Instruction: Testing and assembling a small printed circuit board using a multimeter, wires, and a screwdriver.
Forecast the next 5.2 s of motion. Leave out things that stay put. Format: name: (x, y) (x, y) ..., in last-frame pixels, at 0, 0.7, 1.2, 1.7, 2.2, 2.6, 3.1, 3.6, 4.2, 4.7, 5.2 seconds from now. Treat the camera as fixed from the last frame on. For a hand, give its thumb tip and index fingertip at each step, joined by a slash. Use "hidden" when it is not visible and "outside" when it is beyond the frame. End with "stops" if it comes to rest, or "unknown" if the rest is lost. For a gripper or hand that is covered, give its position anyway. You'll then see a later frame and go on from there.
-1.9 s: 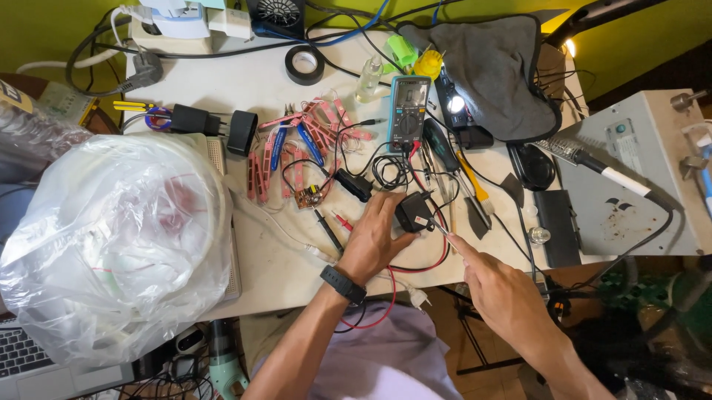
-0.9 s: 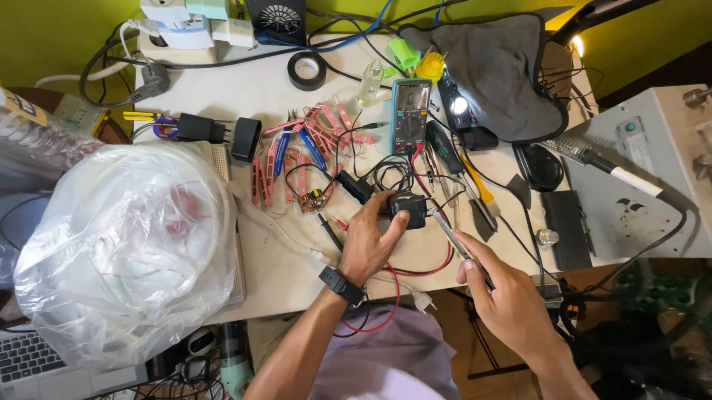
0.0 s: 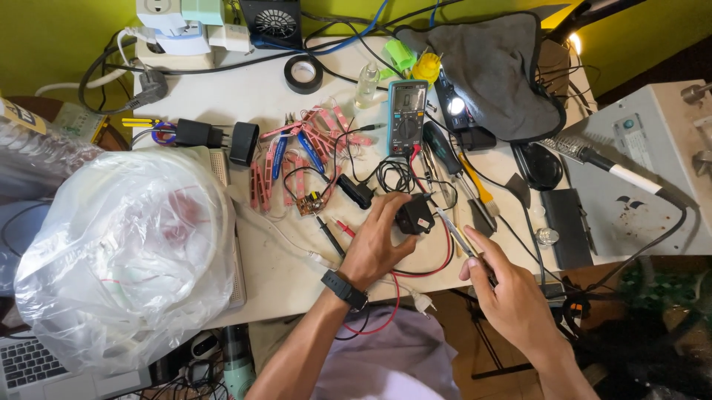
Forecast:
utility knife: (466, 247) (462, 246) (457, 247) (461, 247) (456, 244) (454, 242) (453, 241) (448, 229) stops
left hand: (415, 236)/(411, 198) (413, 233)/(415, 208) (422, 236)/(409, 199) (433, 249)/(412, 211) (432, 248)/(413, 210) (432, 249)/(410, 212) (432, 249)/(409, 214) stops
right hand: (473, 265)/(466, 228) (466, 261)/(456, 227) (465, 265)/(456, 230) (465, 264)/(458, 230) (461, 261)/(453, 228) (460, 260)/(452, 226) (459, 261)/(451, 224) (459, 264)/(447, 221) (464, 261)/(448, 219) (463, 264)/(446, 222) (470, 257)/(443, 219)

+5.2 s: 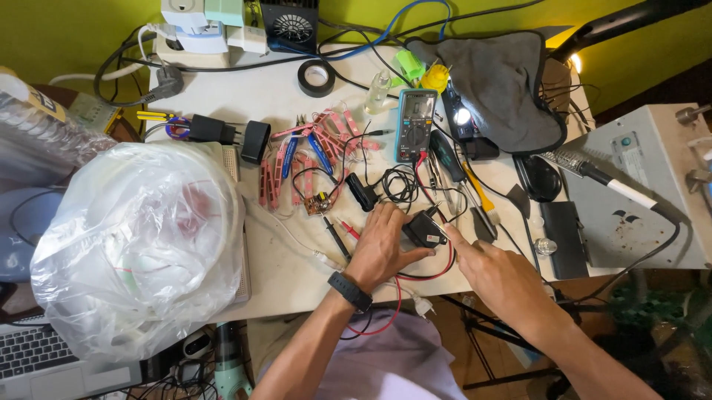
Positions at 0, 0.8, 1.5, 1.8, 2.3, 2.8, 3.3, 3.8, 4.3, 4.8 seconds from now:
black power adapter with cable: (424, 230) (424, 230) (423, 230) (424, 230) (424, 231) (418, 225) (343, 209) (373, 215) (399, 224) (409, 226)
utility knife: (446, 231) (447, 232) (446, 232) (446, 232) (465, 250) (472, 216) (480, 233) (489, 253) stops
small clear bottle: (377, 92) (377, 92) (377, 92) (377, 92) (377, 92) (377, 92) (381, 92) (506, 141) (439, 242) (440, 240)
left hand: (432, 251)/(410, 222) (431, 251)/(409, 223) (432, 251)/(409, 223) (432, 251)/(408, 223) (432, 249)/(410, 223) (424, 239)/(415, 204) (345, 215)/(323, 196) (395, 231)/(361, 189) (423, 244)/(382, 200) (421, 243)/(384, 195)
right hand: (471, 263)/(446, 225) (466, 265)/(446, 225) (466, 264)/(447, 225) (462, 267)/(447, 226) (479, 270)/(461, 234) (467, 225)/(472, 200) (369, 97)/(390, 59) (518, 147)/(557, 100) (454, 228)/(434, 222) (439, 211)/(431, 221)

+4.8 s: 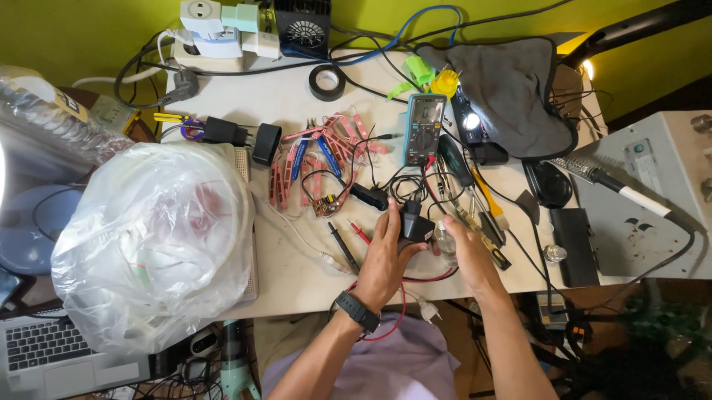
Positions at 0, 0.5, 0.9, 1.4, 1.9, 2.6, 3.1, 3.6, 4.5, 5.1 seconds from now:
black power adapter with cable: (415, 227) (415, 230) (413, 232) (413, 233) (413, 232) (413, 231) (412, 228) (395, 217) (395, 216) (401, 222)
small clear bottle: (446, 241) (449, 244) (443, 234) (443, 233) (446, 235) (450, 233) (459, 231) (461, 214) (451, 213) (453, 214)
left hand: (427, 244)/(391, 196) (431, 248)/(406, 202) (430, 251)/(403, 220) (432, 251)/(403, 222) (431, 249)/(402, 220) (429, 248)/(401, 219) (428, 244)/(398, 214) (390, 221)/(383, 200) (382, 222)/(380, 199) (402, 232)/(387, 202)
right hand: (446, 212)/(437, 222) (452, 216)/(443, 228) (428, 225)/(437, 232) (430, 224)/(443, 227) (436, 225)/(450, 227) (436, 226)/(451, 228) (442, 222)/(459, 223) (450, 217)/(476, 206) (443, 221)/(473, 207) (453, 226)/(479, 211)

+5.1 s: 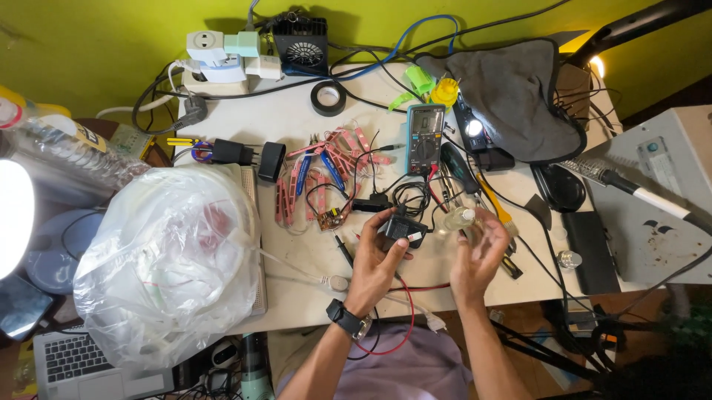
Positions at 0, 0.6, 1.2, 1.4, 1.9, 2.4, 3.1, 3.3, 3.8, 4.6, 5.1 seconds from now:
black power adapter with cable: (404, 231) (401, 227) (391, 223) (393, 225) (381, 204) (359, 223) (358, 216) (395, 209) (549, 184) (540, 211) (517, 208)
utility knife: (508, 264) (496, 242) (494, 241) (497, 252) (497, 239) (500, 257) stops
left hand: (405, 242)/(390, 212) (392, 237)/(385, 212) (381, 230)/(376, 208) (383, 229)/(380, 212) (400, 223)/(377, 185) (378, 240)/(344, 202) (374, 247)/(339, 190) (418, 241)/(381, 181) (566, 220)/(548, 156) (529, 220)/(524, 172) (469, 237)/(476, 205)
right hand: (458, 234)/(483, 217) (494, 236)/(496, 228) (494, 235)/(495, 230) (505, 249)/(506, 244) (505, 245)/(513, 238) (426, 249)/(422, 229) (430, 197)/(431, 187) (465, 195)/(472, 190) (589, 205)/(599, 192) (565, 266)/(576, 253) (494, 279)/(496, 270)

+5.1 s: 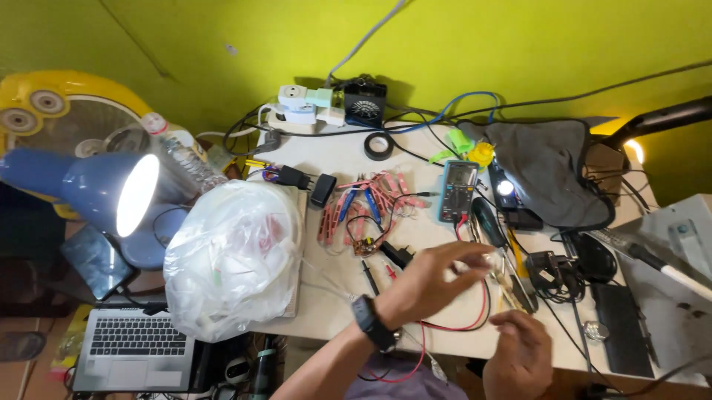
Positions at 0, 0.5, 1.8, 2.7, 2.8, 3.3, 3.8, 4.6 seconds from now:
small circuit board with wires: (365, 246) (366, 248) (379, 255) stops
black charger plug cap: (396, 254) (394, 256) (418, 246) stops
left hand: (485, 274)/(494, 248) (354, 251)/(359, 237) (380, 259)/(369, 232) (369, 255)/(378, 241) stops
right hand: (507, 323)/(509, 315) (386, 256)/(393, 249) (392, 255)/(389, 250) (386, 253)/(386, 248) (386, 252)/(386, 247) (386, 255)/(385, 249) (388, 251)/(387, 244) (382, 257)/(385, 244)

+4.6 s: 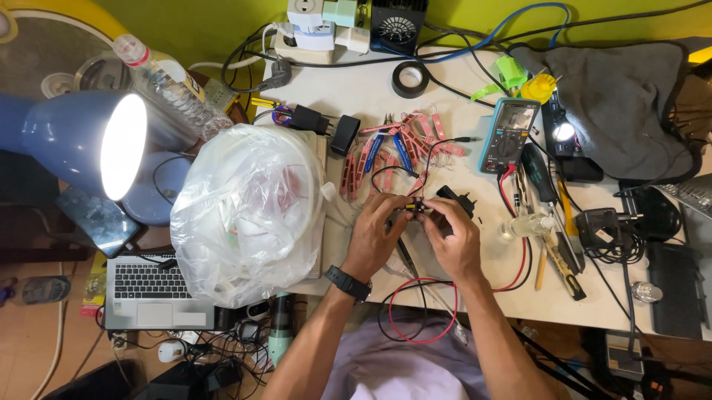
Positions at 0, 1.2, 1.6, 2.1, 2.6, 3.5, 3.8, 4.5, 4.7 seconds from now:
small circuit board with wires: (415, 207) (416, 205) (417, 208) (413, 209) (415, 207) (414, 201) (411, 208) (398, 216) (398, 216)
left hand: (409, 211)/(412, 199) (407, 215)/(399, 187) (407, 209)/(409, 192) (402, 207)/(411, 193) (403, 211)/(413, 190) (406, 211)/(406, 197) (391, 213)/(395, 210) (269, 211)/(209, 192) (295, 218)/(242, 193)
right hand: (419, 215)/(424, 201) (421, 214)/(430, 199) (423, 215)/(430, 204) (418, 219)/(427, 213) (412, 219)/(414, 215) (425, 213)/(427, 197) (415, 218)/(413, 210) (321, 256)/(319, 214) (307, 261)/(305, 211)

